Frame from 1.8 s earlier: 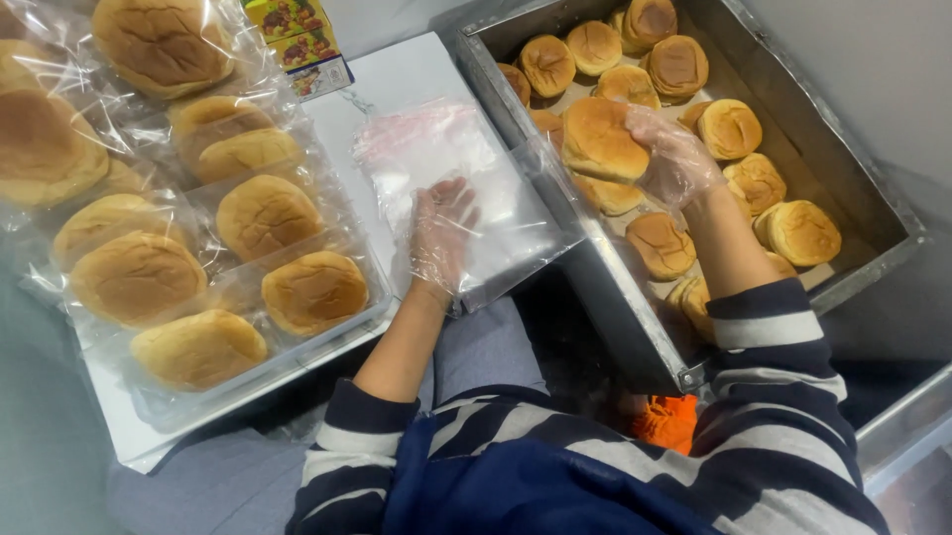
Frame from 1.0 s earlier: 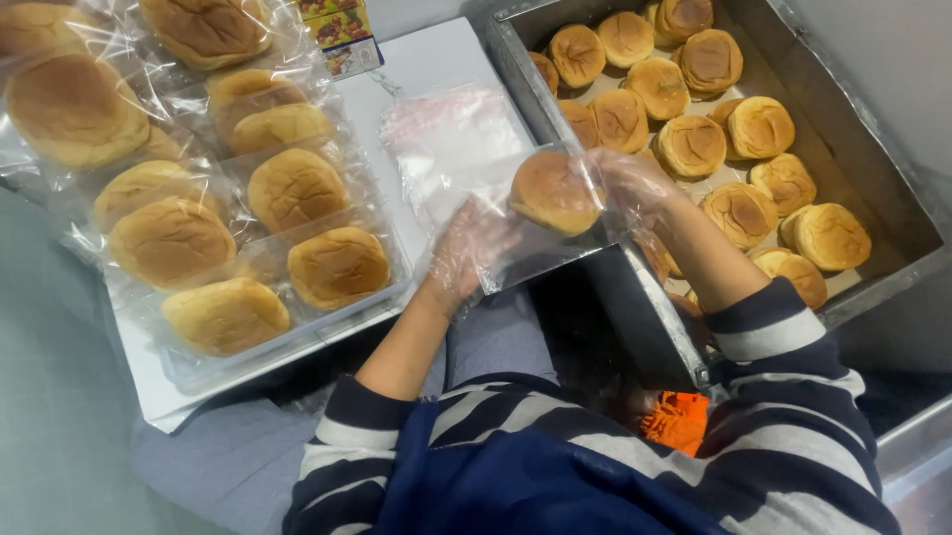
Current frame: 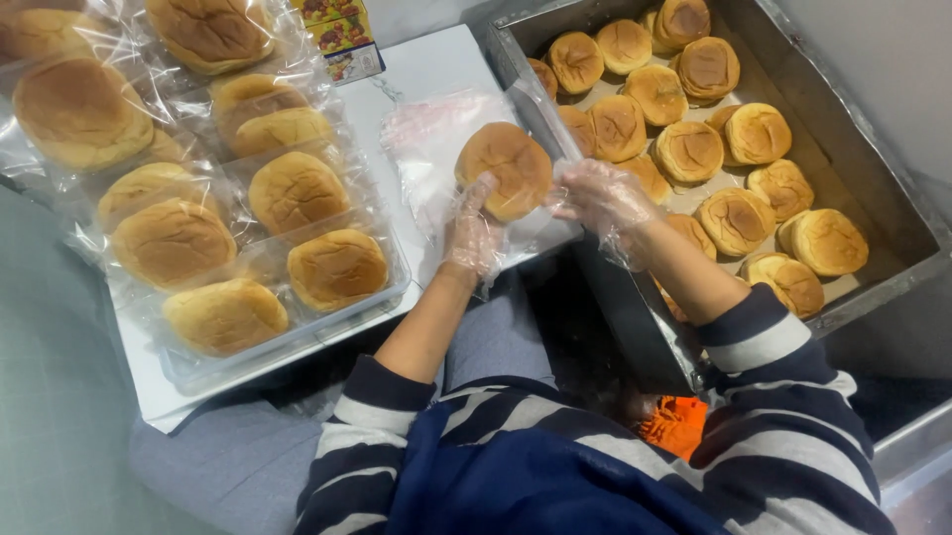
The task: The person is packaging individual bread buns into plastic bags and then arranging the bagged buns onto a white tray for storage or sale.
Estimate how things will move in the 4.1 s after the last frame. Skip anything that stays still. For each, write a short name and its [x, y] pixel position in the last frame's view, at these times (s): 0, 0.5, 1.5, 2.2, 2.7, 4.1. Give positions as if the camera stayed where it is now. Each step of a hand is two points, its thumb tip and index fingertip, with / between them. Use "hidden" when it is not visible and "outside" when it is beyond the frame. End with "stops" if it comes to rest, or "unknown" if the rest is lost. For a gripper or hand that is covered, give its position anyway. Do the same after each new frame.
round bun with brown top: [503, 171] [512, 205] [512, 218] [512, 212] [512, 214] [253, 13]
clear plastic bag: [503, 171] [512, 202] [512, 209] [509, 203] [512, 209] [247, 13]
left hand: [481, 164]/[484, 157] [479, 171]/[474, 165] [457, 198]/[460, 195] [453, 192]/[453, 201] [455, 194]/[445, 188] [173, 300]/[163, 274]
right hand: [574, 178]/[564, 173] [576, 171]/[577, 167] [556, 201]/[560, 191] [564, 186]/[564, 174] [563, 187]/[562, 181] outside

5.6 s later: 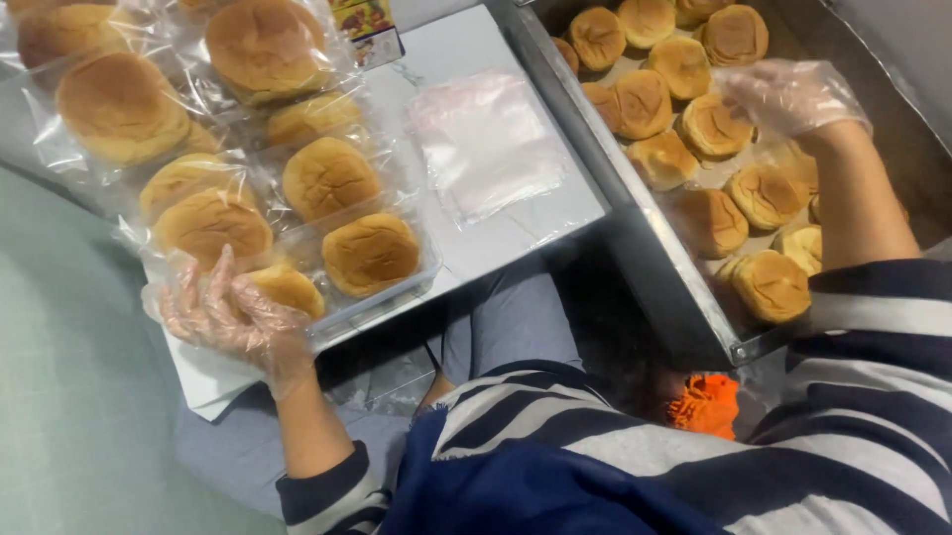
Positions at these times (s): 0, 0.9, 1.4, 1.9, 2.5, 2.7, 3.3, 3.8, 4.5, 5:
clear plastic bag: hidden [488, 140] [488, 140] [488, 140] [488, 140] [489, 137] [512, 108] [657, 134] [626, 140] [607, 161]
left hand: [234, 280]/[217, 259] [536, 174]/[525, 152] [515, 162]/[510, 158] [533, 181]/[519, 159] [521, 166]/[520, 166] [513, 164]/[516, 164] [516, 135]/[524, 130] [646, 226]/[639, 232] [562, 177]/[533, 136] [568, 132]/[578, 112]
right hand: [706, 64]/[717, 84] [684, 143]/[690, 138] [684, 139]/[689, 136] [679, 144]/[683, 140] [678, 145]/[682, 142] [681, 146]/[684, 142] [690, 113]/[686, 119] [711, 100]/[682, 115] [690, 116]/[697, 108] [662, 133]/[667, 131]

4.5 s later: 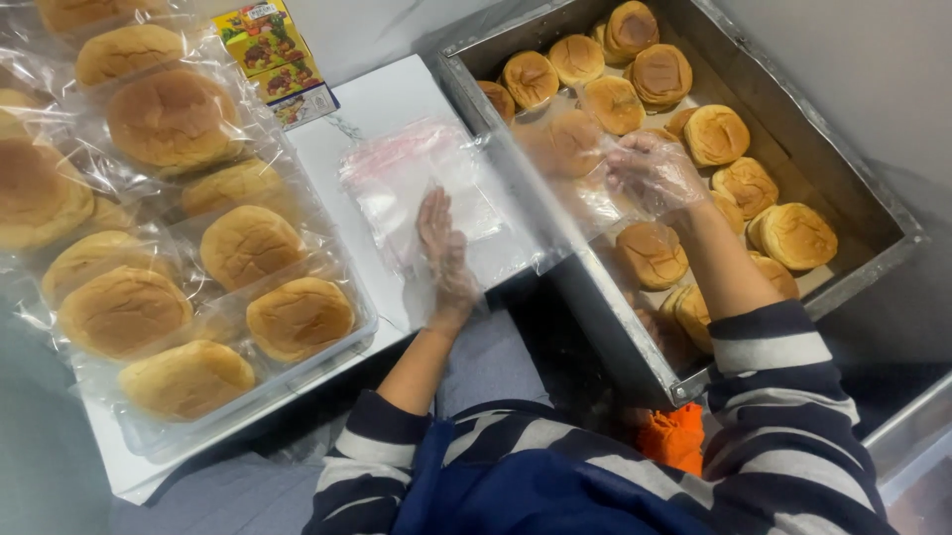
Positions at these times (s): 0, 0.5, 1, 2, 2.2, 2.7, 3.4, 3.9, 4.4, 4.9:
clear plastic bag: [547, 186] [526, 210] [526, 207] [528, 210] [527, 213] [539, 227] [519, 268] [489, 246] [482, 251] [478, 260]
left hand: [474, 233]/[449, 191] [483, 186]/[498, 162] [478, 185]/[497, 167] [468, 177]/[492, 157] [467, 180]/[493, 156] [482, 198]/[509, 165] [472, 216]/[491, 196] [426, 204]/[446, 197] [410, 212]/[427, 204] [416, 215]/[430, 206]
right hand: [607, 161]/[614, 152] [577, 180]/[584, 177] [584, 178]/[580, 176] [584, 172]/[527, 187] [594, 176]/[526, 193] [568, 194]/[511, 203] [536, 205]/[482, 242] [582, 159]/[526, 188] [705, 169]/[703, 177] [816, 223]/[808, 202]

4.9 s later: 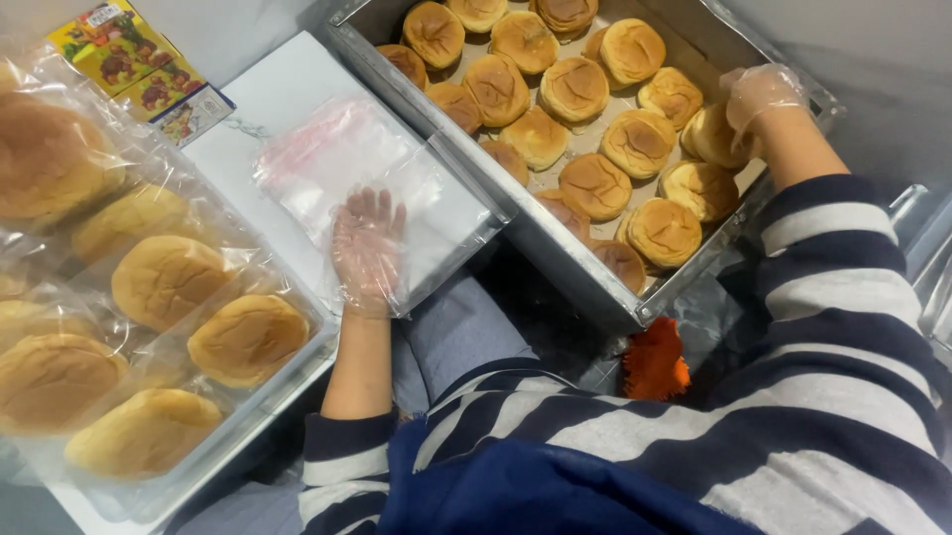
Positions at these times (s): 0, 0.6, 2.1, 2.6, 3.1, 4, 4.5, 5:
round golden bun: [720, 134] [711, 137] [466, 126] [450, 139] [418, 188] [472, 151] [452, 115] [458, 115]
clear plastic bag: [419, 238] [418, 233] [407, 200] [444, 188] [438, 190] [471, 138] [458, 97] [461, 87]
left hand: [343, 206]/[354, 194] [334, 207]/[344, 195] [315, 169]/[338, 153] [371, 166]/[401, 154] [383, 159]/[405, 155] [424, 115]/[422, 110] [401, 81]/[407, 88] [388, 93]/[391, 104]
right hand: [741, 121]/[731, 101] [729, 155]/[704, 140] [487, 95]/[473, 90] [491, 121]/[477, 108] [493, 133]/[479, 116] [520, 85]/[514, 66] [532, 100]/[521, 68] [510, 68]/[522, 54]

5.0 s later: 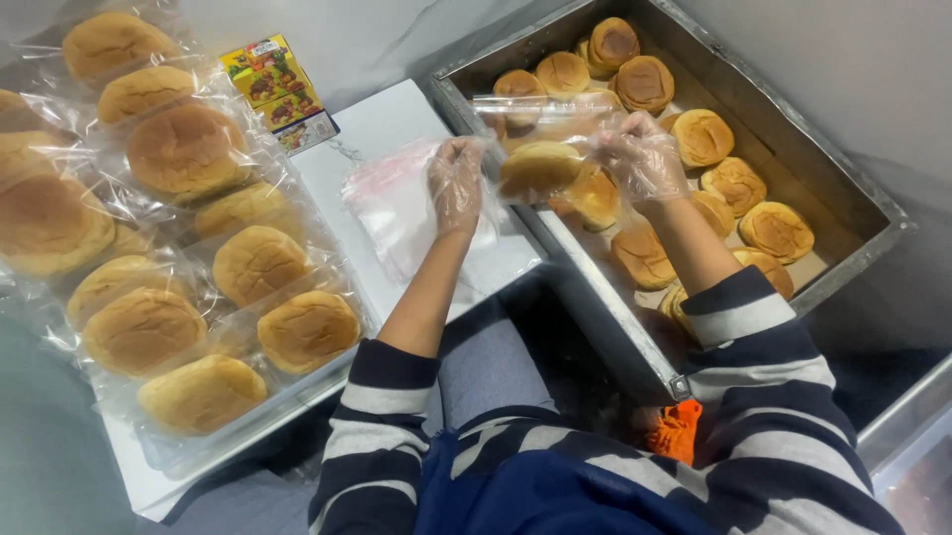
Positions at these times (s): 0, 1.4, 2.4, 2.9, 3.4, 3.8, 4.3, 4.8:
round golden bun: [541, 169] [543, 190] [436, 222] [13, 249] [81, 247] [64, 263] stops
clear plastic bag: [544, 146] [542, 187] [438, 217] [7, 244] [74, 245] [60, 260] stops
left hand: [482, 142]/[482, 151] [474, 158]/[473, 162] [354, 200]/[372, 194] outside outside outside [279, 352]/[148, 361] [456, 237]/[453, 224]
right hand: [593, 137]/[606, 126] [586, 140]/[587, 151] [563, 167]/[558, 175] [552, 174]/[538, 189] [535, 186]/[525, 207] [514, 207]/[521, 179] [563, 238]/[614, 156] [543, 198]/[556, 149]

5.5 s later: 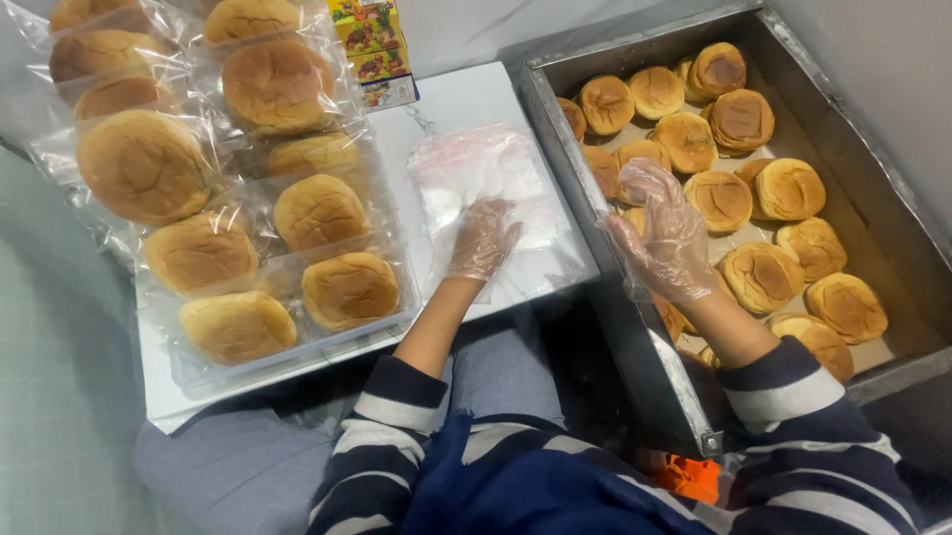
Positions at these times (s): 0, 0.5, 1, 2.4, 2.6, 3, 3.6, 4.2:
clear plastic bag: [480, 193] [581, 222] [571, 264] [552, 243] [553, 240] [553, 248] [561, 260] [553, 258]
left hand: [522, 225]/[510, 207] [542, 265]/[551, 262] [530, 326]/[488, 240] [498, 209]/[526, 200] [492, 210]/[520, 201] [491, 216]/[524, 204] [495, 216]/[529, 208] [504, 234]/[529, 216]
right hand: [606, 220]/[623, 180] [661, 174]/[608, 189] [626, 216]/[626, 203] [613, 227]/[589, 208] [625, 215]/[593, 202] [624, 223]/[576, 213] [632, 232]/[569, 225] [640, 227]/[569, 215]

